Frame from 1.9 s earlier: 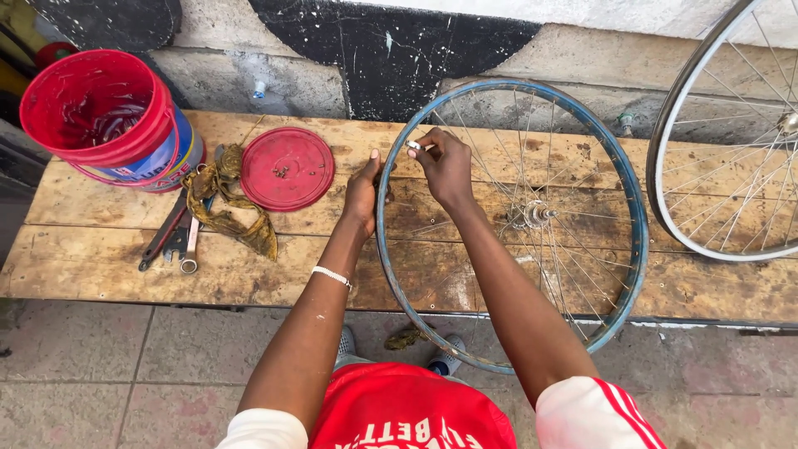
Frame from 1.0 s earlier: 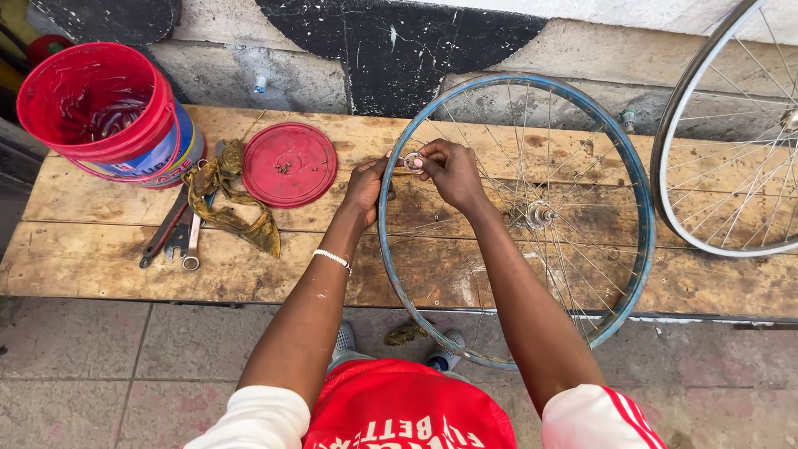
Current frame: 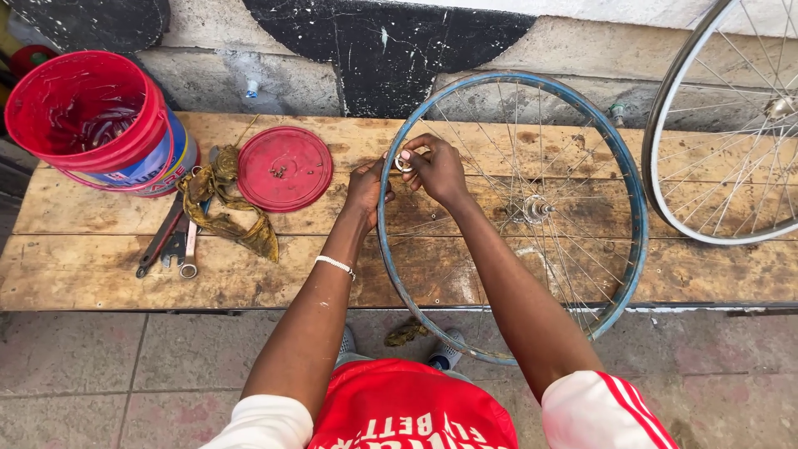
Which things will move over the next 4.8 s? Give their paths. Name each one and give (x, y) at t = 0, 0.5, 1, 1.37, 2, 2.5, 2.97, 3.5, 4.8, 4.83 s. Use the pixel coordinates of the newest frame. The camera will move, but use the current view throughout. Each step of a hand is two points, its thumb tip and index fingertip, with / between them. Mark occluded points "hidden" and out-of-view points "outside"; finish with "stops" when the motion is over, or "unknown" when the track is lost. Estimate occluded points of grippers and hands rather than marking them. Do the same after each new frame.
blue bicycle wheel: (514, 216) (514, 217) (513, 218) (512, 217) (510, 218) (516, 195) (520, 198) (528, 204) (519, 202) (520, 204)
round silver spoke wrench: (404, 161) (404, 162) (403, 158) (400, 163) (400, 163) (405, 141) (410, 143) stops
left hand: (389, 155)/(400, 164) (390, 154)/(400, 166) (387, 158)/(397, 164) (387, 156)/(397, 170) (384, 155)/(385, 170) (390, 135)/(396, 148) (396, 125)/(400, 136) (405, 123)/(405, 152) stops
right hand: (405, 155)/(403, 152) (409, 162)/(404, 168) (401, 159)/(404, 163) (399, 159)/(405, 161) (404, 153)/(407, 168) (401, 152)/(411, 135) (413, 124)/(417, 140) (420, 142)/(418, 147) (408, 149)/(417, 140) (408, 145)/(416, 142)

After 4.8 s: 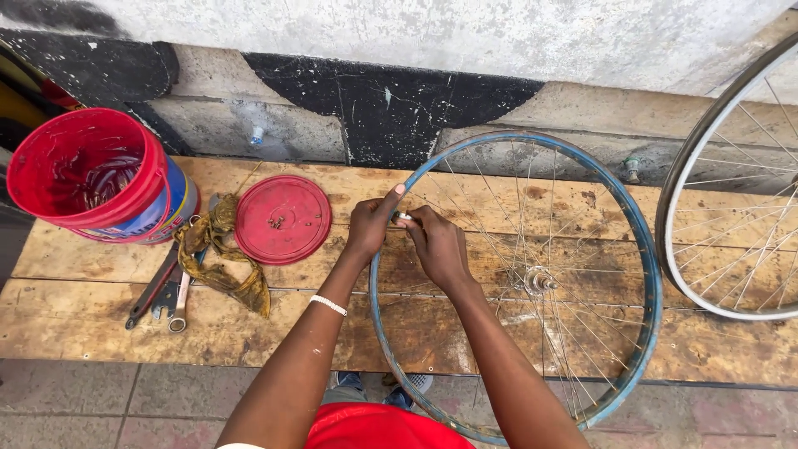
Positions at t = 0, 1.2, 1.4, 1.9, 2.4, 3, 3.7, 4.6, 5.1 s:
left hand: (398, 188)/(392, 221) (404, 184)/(394, 207) (400, 184)/(392, 212) (407, 179)/(401, 212) (398, 177)/(399, 204) stops
right hand: (400, 221)/(409, 216) (410, 203)/(408, 212) (410, 200)/(412, 202) (404, 222)/(415, 201) (413, 192)/(411, 204) (405, 228)/(414, 204) (410, 203)/(410, 219) (413, 213)/(410, 206) (410, 215)/(407, 211)

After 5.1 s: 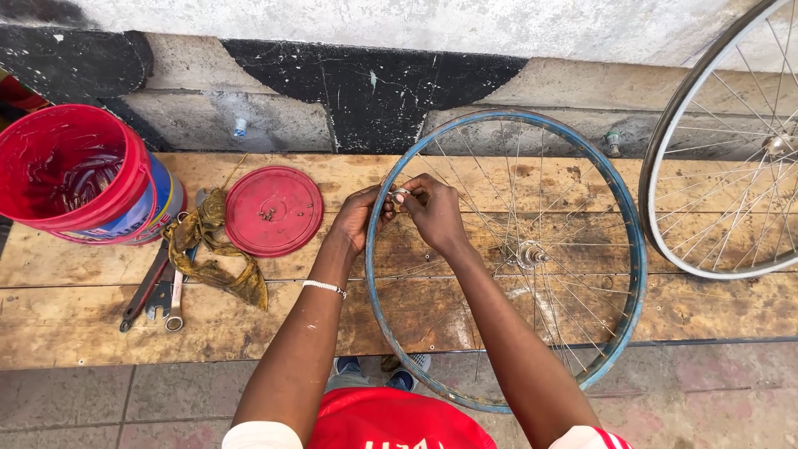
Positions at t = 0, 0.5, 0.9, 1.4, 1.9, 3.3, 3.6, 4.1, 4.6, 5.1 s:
round silver spoke wrench: (400, 195) (398, 193) (398, 198) (409, 205) (407, 203) (402, 208) (402, 207) (401, 209) (393, 231) (401, 232)
left hand: (387, 186)/(392, 189) (390, 189)/(392, 190) (387, 185)/(391, 187) (382, 181)/(386, 183) (388, 161)/(403, 185) (375, 209)/(377, 199) (373, 224)/(375, 211) (368, 219)/(373, 213) (352, 214)/(358, 216) (368, 200)/(366, 206)
right hand: (405, 197)/(402, 194) (400, 201)/(400, 196) (387, 213)/(398, 192) (402, 216)/(407, 198) (396, 210)/(399, 202) (395, 214)/(399, 206) (394, 215)/(399, 207) (395, 217)/(397, 208) (392, 239)/(393, 231) (398, 240)/(399, 233)

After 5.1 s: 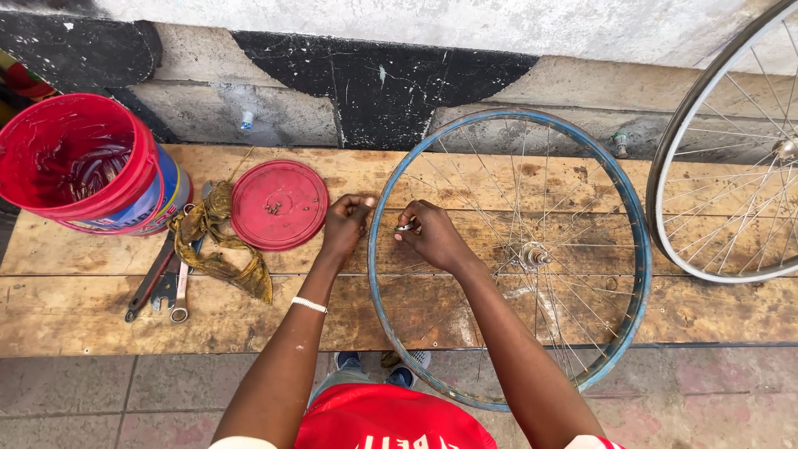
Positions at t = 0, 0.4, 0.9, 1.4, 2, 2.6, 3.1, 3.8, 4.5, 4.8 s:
round silver spoke wrench: (407, 227) (402, 224) (403, 196) (304, 191) (294, 190) (409, 162) (419, 172) (431, 171) stops
left hand: (374, 195)/(371, 201) (376, 199)/(387, 200) (365, 169)/(369, 169) (271, 186)/(274, 183) (242, 174)/(272, 165) (388, 153)/(395, 148) (399, 159)/(405, 157) (403, 153)/(411, 143) (414, 156)/(432, 147) (420, 162)/(433, 146)
right hand: (403, 235)/(404, 228) (400, 232)/(400, 221) (402, 193)/(407, 192) (302, 184)/(309, 186) (295, 182)/(302, 184) (422, 160)/(420, 152) (426, 166)/(422, 159) (432, 171)/(424, 163) (425, 178)/(420, 169) (427, 178)/(422, 172)

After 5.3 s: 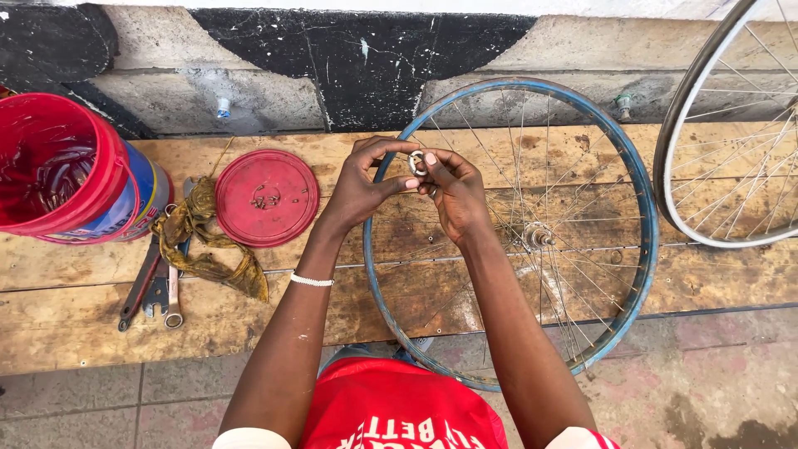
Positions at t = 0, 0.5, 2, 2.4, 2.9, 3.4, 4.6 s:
left hand: (422, 178)/(417, 141) (414, 175)/(410, 142) (408, 181)/(412, 151) (404, 176)/(408, 149) (403, 174)/(407, 148) stops
right hand: (429, 159)/(423, 153) (426, 170)/(422, 150) (405, 183)/(417, 153) (421, 182)/(419, 153) stops

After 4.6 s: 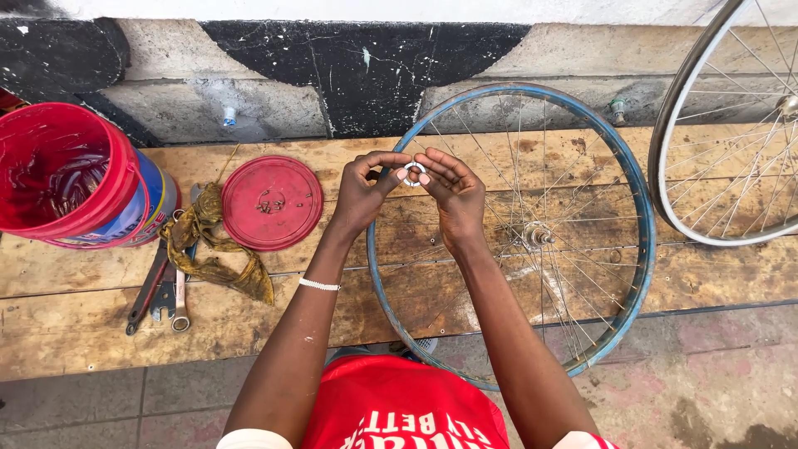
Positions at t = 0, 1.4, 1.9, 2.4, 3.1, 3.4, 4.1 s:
round silver spoke wrench: (413, 173) (405, 162) (403, 167) (400, 167) (399, 179) stops
left hand: (406, 168)/(413, 154) (381, 167)/(390, 159) (380, 169)/(390, 163) (388, 154)/(390, 152) (387, 163)/(390, 163) (385, 167)/(389, 169) (385, 170)/(385, 176)
right hand: (419, 177)/(430, 149) (399, 173)/(409, 157) (399, 171)/(400, 161) (408, 187)/(405, 162) (412, 196)/(407, 171) (410, 198)/(405, 173) (403, 200)/(404, 176)

